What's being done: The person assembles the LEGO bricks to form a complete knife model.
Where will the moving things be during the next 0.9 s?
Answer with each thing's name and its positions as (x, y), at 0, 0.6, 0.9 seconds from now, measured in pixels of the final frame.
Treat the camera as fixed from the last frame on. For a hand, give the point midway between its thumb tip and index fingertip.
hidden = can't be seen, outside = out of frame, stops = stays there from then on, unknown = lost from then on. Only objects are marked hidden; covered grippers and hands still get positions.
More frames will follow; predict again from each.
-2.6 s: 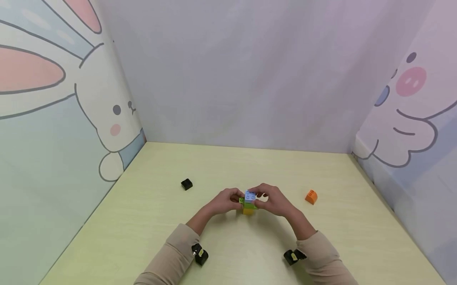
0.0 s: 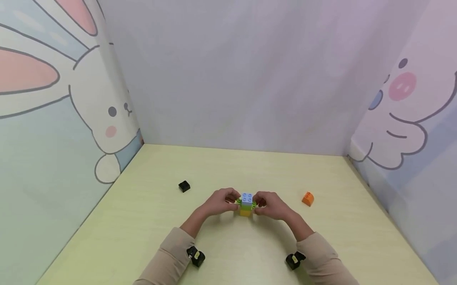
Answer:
left hand: (239, 206) (230, 204) (226, 204)

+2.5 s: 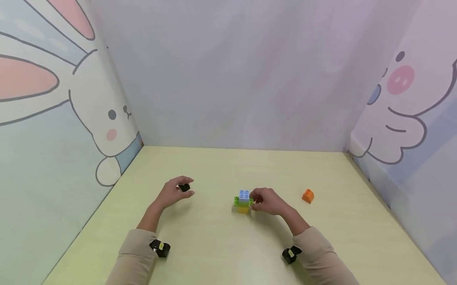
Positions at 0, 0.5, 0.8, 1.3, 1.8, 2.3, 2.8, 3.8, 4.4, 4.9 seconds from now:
black LEGO brick: (184, 187) (184, 187) (184, 187) (183, 186) (186, 183) (186, 184) (193, 185) (212, 182) (226, 184) (232, 188)
left hand: (191, 188) (183, 187) (182, 188) (180, 190) (182, 186) (183, 187) (191, 188) (210, 185) (224, 187) (230, 189)

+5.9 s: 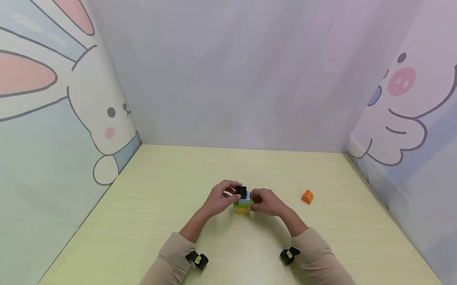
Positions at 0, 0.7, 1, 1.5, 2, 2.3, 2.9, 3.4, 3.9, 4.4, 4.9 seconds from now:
left hand: (240, 193) (244, 194) (243, 194) (243, 194) (244, 195) (242, 195) (235, 203) stops
right hand: (248, 207) (249, 208) (248, 207) (248, 207) (248, 208) (248, 207) (248, 207) (248, 207) (252, 206) (263, 205) (275, 199)

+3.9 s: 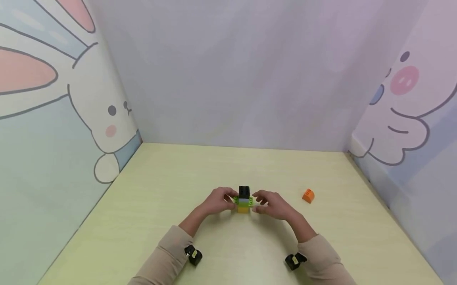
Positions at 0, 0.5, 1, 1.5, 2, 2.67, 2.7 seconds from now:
right hand: (254, 205) (264, 204) (276, 198) (289, 193) (303, 189) (310, 194) (310, 195)

